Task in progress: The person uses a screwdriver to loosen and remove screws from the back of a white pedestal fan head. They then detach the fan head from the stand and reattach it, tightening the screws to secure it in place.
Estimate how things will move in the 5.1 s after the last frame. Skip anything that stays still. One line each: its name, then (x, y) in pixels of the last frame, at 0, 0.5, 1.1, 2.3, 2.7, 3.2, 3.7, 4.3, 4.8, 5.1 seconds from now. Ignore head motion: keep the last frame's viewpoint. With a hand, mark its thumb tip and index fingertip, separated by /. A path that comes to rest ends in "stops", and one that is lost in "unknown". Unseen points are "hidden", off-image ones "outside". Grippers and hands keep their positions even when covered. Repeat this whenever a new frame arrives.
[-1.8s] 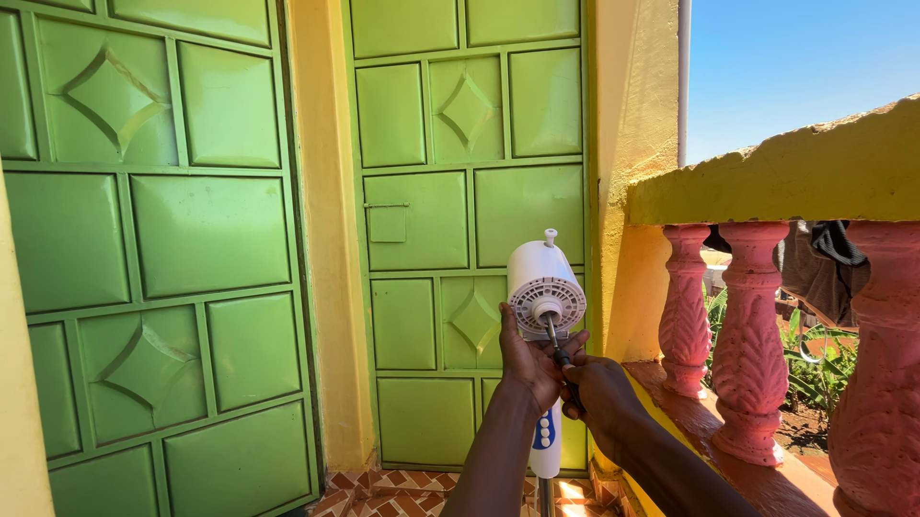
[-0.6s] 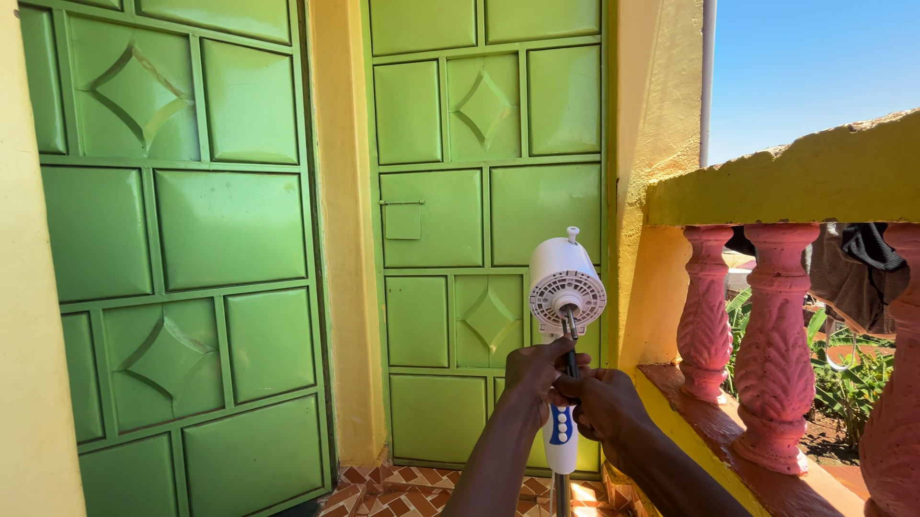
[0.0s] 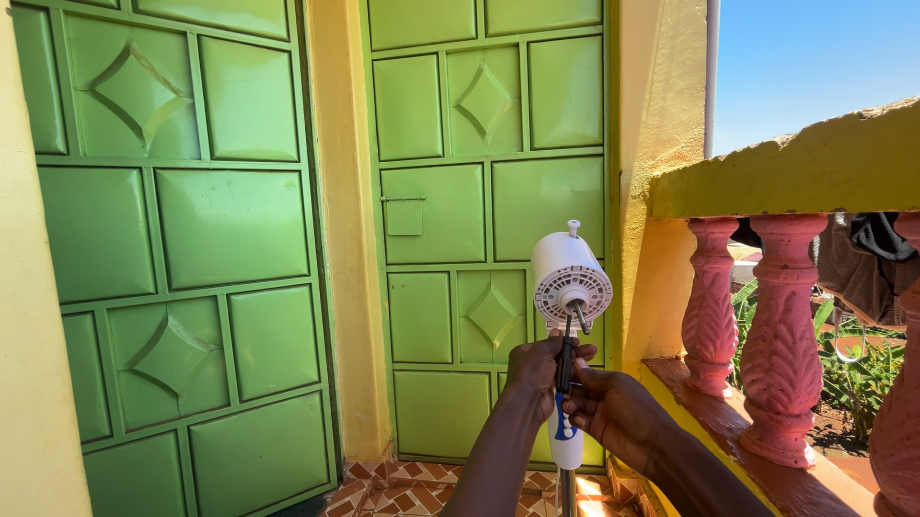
black-handled screwdriver: (565, 359) (575, 368) (573, 363) (578, 355) (579, 351) (580, 368) (564, 353) (583, 357) (609, 359) (618, 368)
small metal screw: hidden hidden hidden hidden hidden hidden hidden hidden (546, 360) (553, 418)
left hand: (561, 330)/(573, 339) (562, 336)/(575, 334) (563, 333)/(576, 335) (568, 336)/(578, 337) (576, 334)/(582, 338) (564, 338)/(577, 336) (566, 338)/(576, 343) (503, 312)/(553, 309) (506, 329)/(555, 327) (522, 403)/(548, 404)
right hand: (580, 362)/(570, 378) (588, 367)/(570, 387) (580, 369)/(568, 381) (593, 352)/(578, 372) (580, 363)/(580, 382) (591, 370)/(578, 386) (568, 357)/(560, 377) (594, 376)/(589, 384) (614, 375)/(606, 387) (620, 384)/(611, 392)

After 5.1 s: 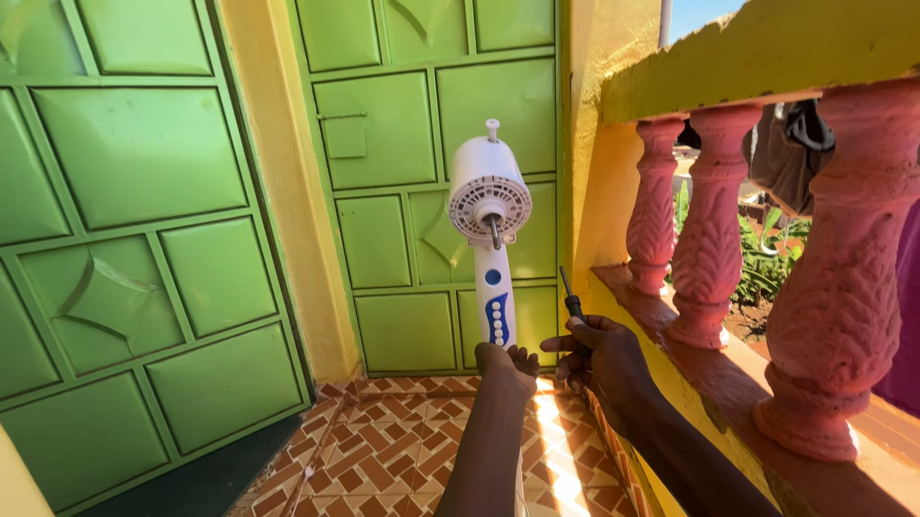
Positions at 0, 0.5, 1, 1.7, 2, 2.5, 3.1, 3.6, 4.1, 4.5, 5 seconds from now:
black-handled screwdriver: (572, 303) (600, 415) (628, 502) outside outside outside outside outside outside hidden hidden
small metal screw: (513, 358) (530, 454) outside hidden hidden hidden hidden hidden hidden hidden hidden
left hand: (484, 346)/(510, 345) (517, 416)/(553, 407) (539, 499)/(572, 495) outside outside outside outside outside outside outside (369, 221)/(370, 225)
right hand: (574, 318)/(567, 327) (598, 427)/(589, 428) outside/(620, 514) outside outside outside outside outside outside outside (519, 254)/(482, 281)

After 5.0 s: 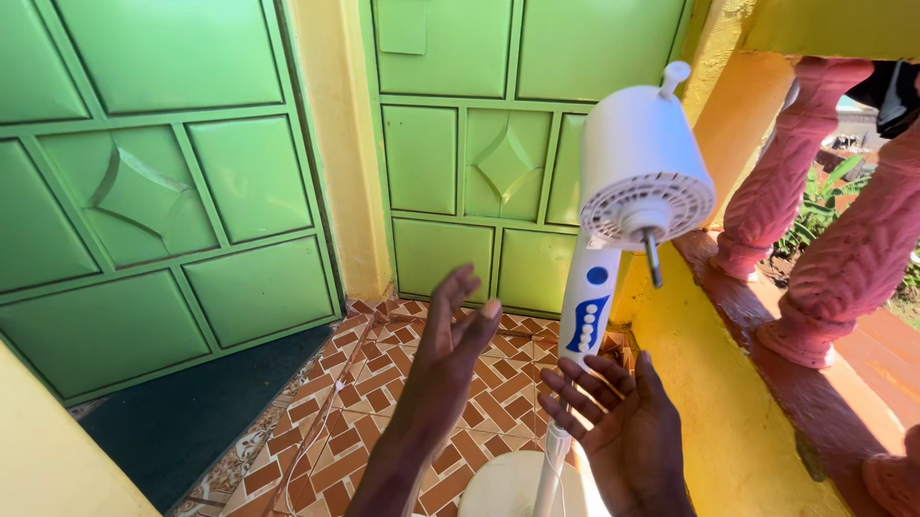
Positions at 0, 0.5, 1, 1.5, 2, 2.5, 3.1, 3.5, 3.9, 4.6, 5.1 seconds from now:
white pedestal fan motor head: (645, 169) (650, 116) (649, 149) (640, 155) (639, 163) (646, 167) (652, 140) (647, 157) (643, 167) (646, 118) (639, 156)
left hand: (487, 313)/(470, 276) (709, 86)/(650, 23) (681, 81)/(649, 73) (689, 77)/(648, 96) (684, 86)/(639, 113) (702, 91)/(603, 107) (718, 70)/(604, 119) (707, 92)/(605, 132) (703, 84)/(595, 121) (619, 181)/(597, 176) (614, 158)/(577, 164)
right hand: (648, 356)/(591, 362) (703, 151)/(645, 182) (694, 121)/(644, 193) (693, 125)/(646, 201) (707, 96)/(658, 186) (708, 108)/(660, 191) (734, 80)/(671, 161) (721, 112)/(654, 186) (726, 163)/(664, 239) (723, 111)/(731, 69) (714, 203)/(672, 193)

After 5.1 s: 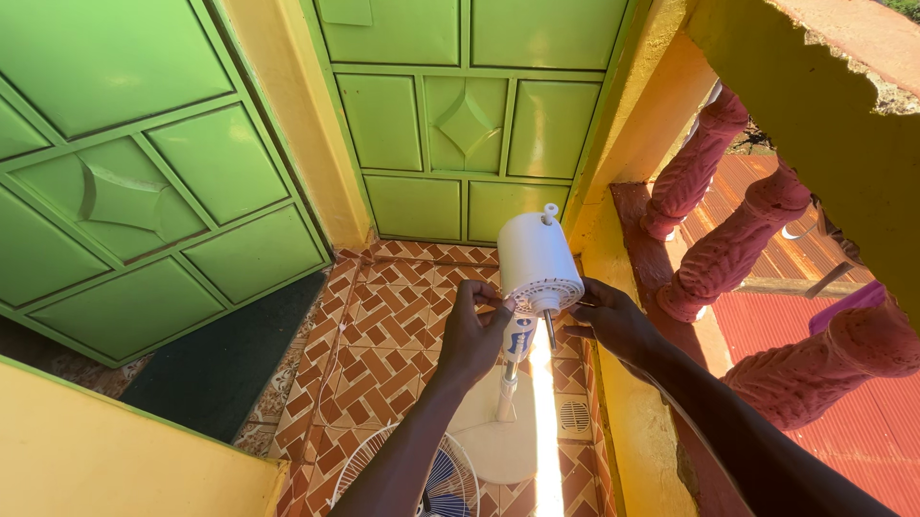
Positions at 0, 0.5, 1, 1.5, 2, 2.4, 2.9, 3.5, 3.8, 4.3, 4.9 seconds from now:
white pedestal fan motor head: (539, 264) (547, 259) (541, 266) (537, 299) (538, 325) (537, 330) (538, 330) (539, 312) (538, 305) (537, 325) (542, 343)
left hand: (510, 304)/(493, 294) (525, 307)/(519, 304) (518, 312)/(510, 314) (512, 337)/(507, 327) (523, 362)/(508, 351) (523, 361)/(511, 356) (525, 361)/(513, 354) (518, 347)/(521, 337) (511, 333)/(502, 314) (527, 341)/(537, 326) (541, 370)/(535, 339)
right hand: (574, 310)/(558, 287) (555, 319)/(550, 313) (555, 316)/(554, 308) (552, 330)/(549, 325) (539, 351)/(544, 340) (537, 353)/(540, 344) (537, 352)/(545, 346) (544, 348)/(558, 324) (544, 345)/(549, 316) (546, 336)/(545, 325) (551, 338)/(570, 323)

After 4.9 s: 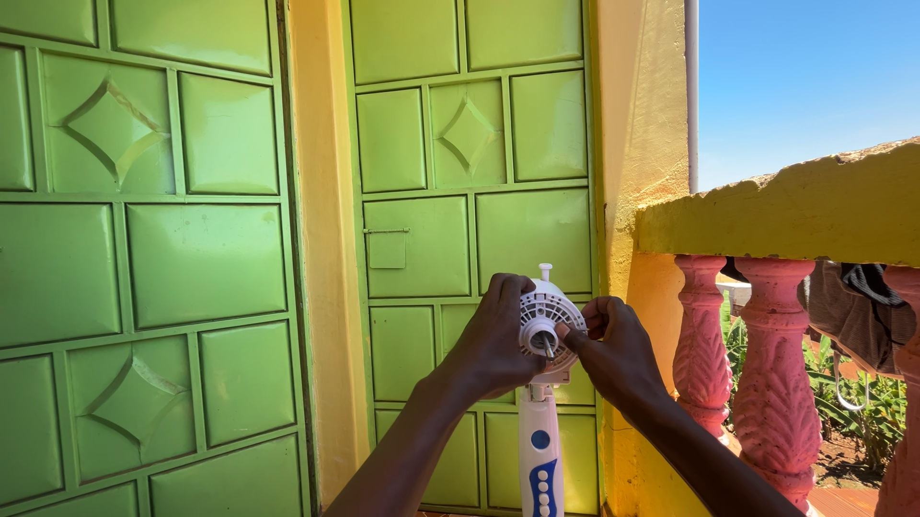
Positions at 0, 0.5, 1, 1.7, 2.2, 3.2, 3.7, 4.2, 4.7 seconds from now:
left hand: (550, 360)/(529, 289) (537, 362)/(520, 297) (541, 374)/(520, 303) (538, 363)/(526, 308) (533, 322)/(521, 303) (519, 324)/(530, 305) (536, 337)/(542, 299) (540, 348)/(554, 300) (540, 354)/(548, 303)
right hand: (557, 329)/(579, 318) (546, 326)/(586, 331) (546, 334)/(587, 334) (552, 307)/(563, 309) (548, 303)/(529, 319) (567, 347)/(569, 319) (561, 356)/(561, 345) (546, 358)/(559, 347) (547, 362)/(558, 349)

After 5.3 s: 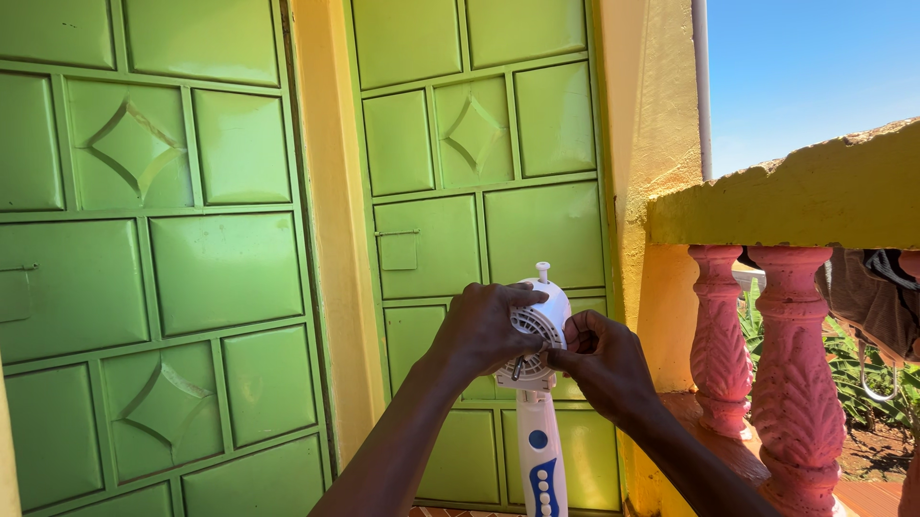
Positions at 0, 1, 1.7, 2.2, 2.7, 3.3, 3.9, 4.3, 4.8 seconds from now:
white pedestal fan motor head: (535, 330) (529, 323) (532, 318) (522, 325) (509, 320) (531, 321) stops
left hand: (540, 349)/(541, 296) (565, 354)/(497, 286) (568, 334)/(504, 295) (518, 340)/(497, 289) (548, 369)/(452, 288) (538, 372)/(482, 275) (534, 354)/(508, 291) (539, 345)/(499, 286) (517, 347)/(479, 289)
right hand: (550, 356)/(562, 346) (567, 342)/(559, 337) (544, 361)/(550, 334) (566, 328)/(552, 287) (543, 338)/(540, 246) (548, 347)/(509, 275) (541, 340)/(503, 275) (547, 330)/(511, 267) (544, 334)/(513, 268)

